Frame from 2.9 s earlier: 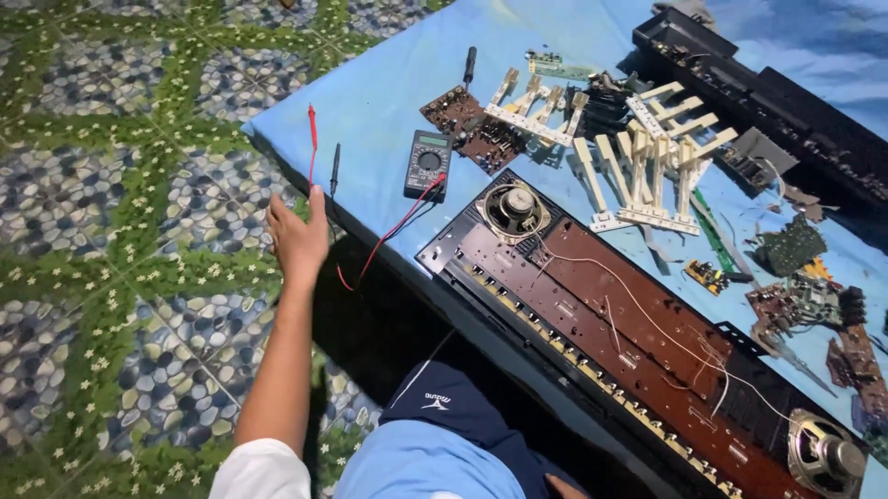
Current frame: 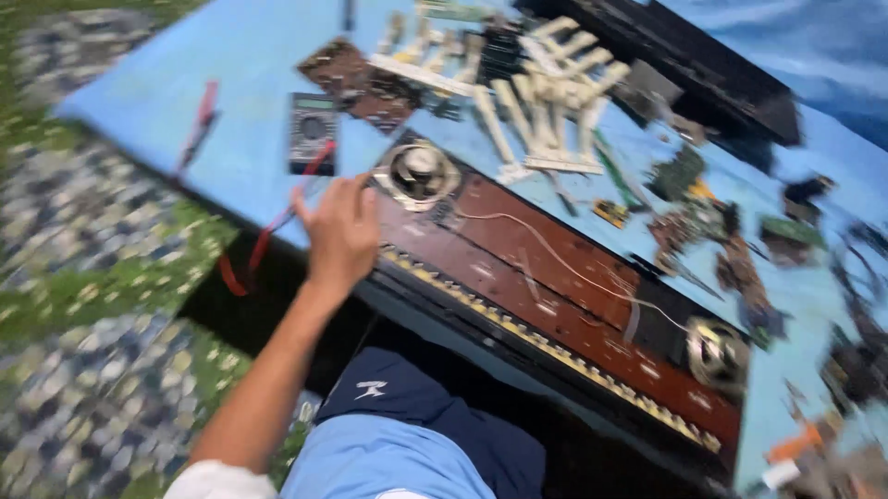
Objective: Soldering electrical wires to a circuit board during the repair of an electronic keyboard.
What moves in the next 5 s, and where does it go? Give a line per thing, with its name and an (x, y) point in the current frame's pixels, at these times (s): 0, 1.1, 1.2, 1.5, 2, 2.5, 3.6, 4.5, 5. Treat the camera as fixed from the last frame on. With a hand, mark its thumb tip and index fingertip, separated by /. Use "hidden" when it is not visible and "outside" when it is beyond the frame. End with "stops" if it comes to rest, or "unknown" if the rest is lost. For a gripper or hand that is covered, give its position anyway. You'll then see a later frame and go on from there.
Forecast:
white and grey soldering iron: hidden (814, 477) (813, 477) (798, 475) outside outside (510, 216) stops
left hand: (372, 193)/(369, 178) (357, 229)/(356, 232) (361, 226)/(358, 225) (367, 227)/(365, 222) (371, 231)/(369, 234) (360, 222)/(361, 220) (369, 211)/(370, 212) (378, 205)/(375, 186) (400, 156)/(410, 137)

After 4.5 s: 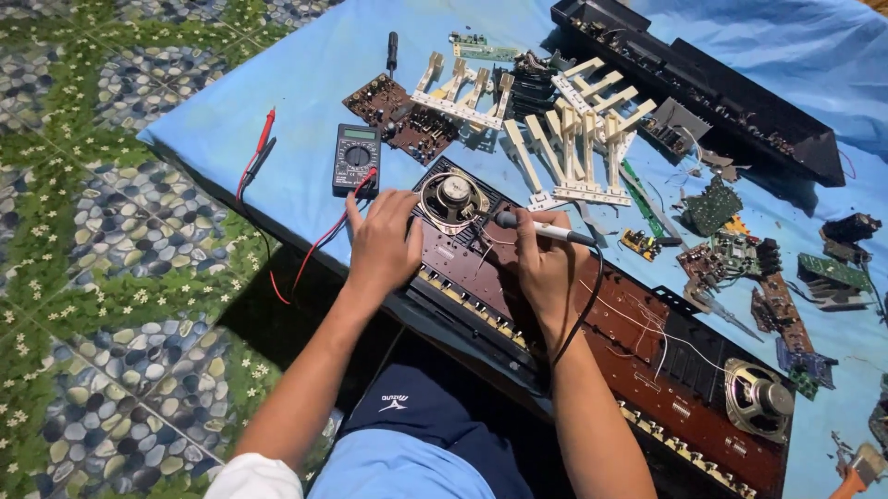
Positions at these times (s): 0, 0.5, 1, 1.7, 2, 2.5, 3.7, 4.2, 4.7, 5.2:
white and grey soldering iron: (538, 229) (538, 229) (537, 227) (538, 226) (537, 227) (536, 226) (534, 226) (543, 251) (521, 257) (519, 257)
left hand: (418, 217)/(416, 199) (442, 174)/(452, 156) (444, 178)/(464, 170) (445, 177)/(463, 171) (445, 174)/(461, 170) stops
right hand: (516, 207)/(518, 220) (516, 208)/(518, 222) (517, 205)/(519, 221) (517, 204)/(519, 220) (516, 205)/(518, 221) (515, 206)/(517, 219) (513, 204)/(516, 218) (537, 227)/(531, 238) (512, 235)/(512, 255) (511, 234)/(511, 256)

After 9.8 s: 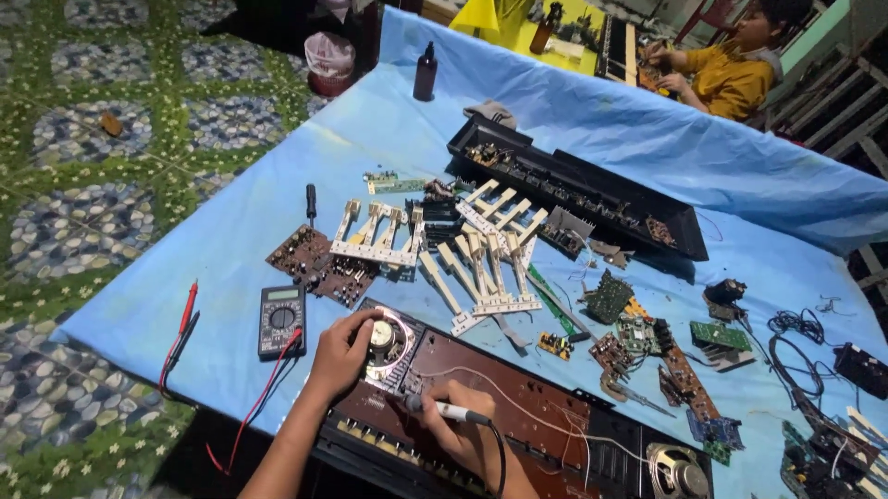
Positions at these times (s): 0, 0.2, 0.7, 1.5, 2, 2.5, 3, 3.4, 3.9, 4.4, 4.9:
white and grey soldering iron: (436, 409) (439, 409) (442, 412) (485, 410) (485, 412) (481, 422) (472, 417) (471, 416) (472, 415) (468, 412) (465, 411)
right hand: (424, 403)/(429, 407) (423, 407)/(426, 405) (424, 405)/(426, 400) (469, 396)/(469, 400) (473, 392)/(474, 402) (469, 402)/(471, 416) (459, 400)/(459, 407) (457, 401)/(459, 406) (458, 401)/(461, 404) (455, 405)/(467, 401) (452, 408)/(458, 402)

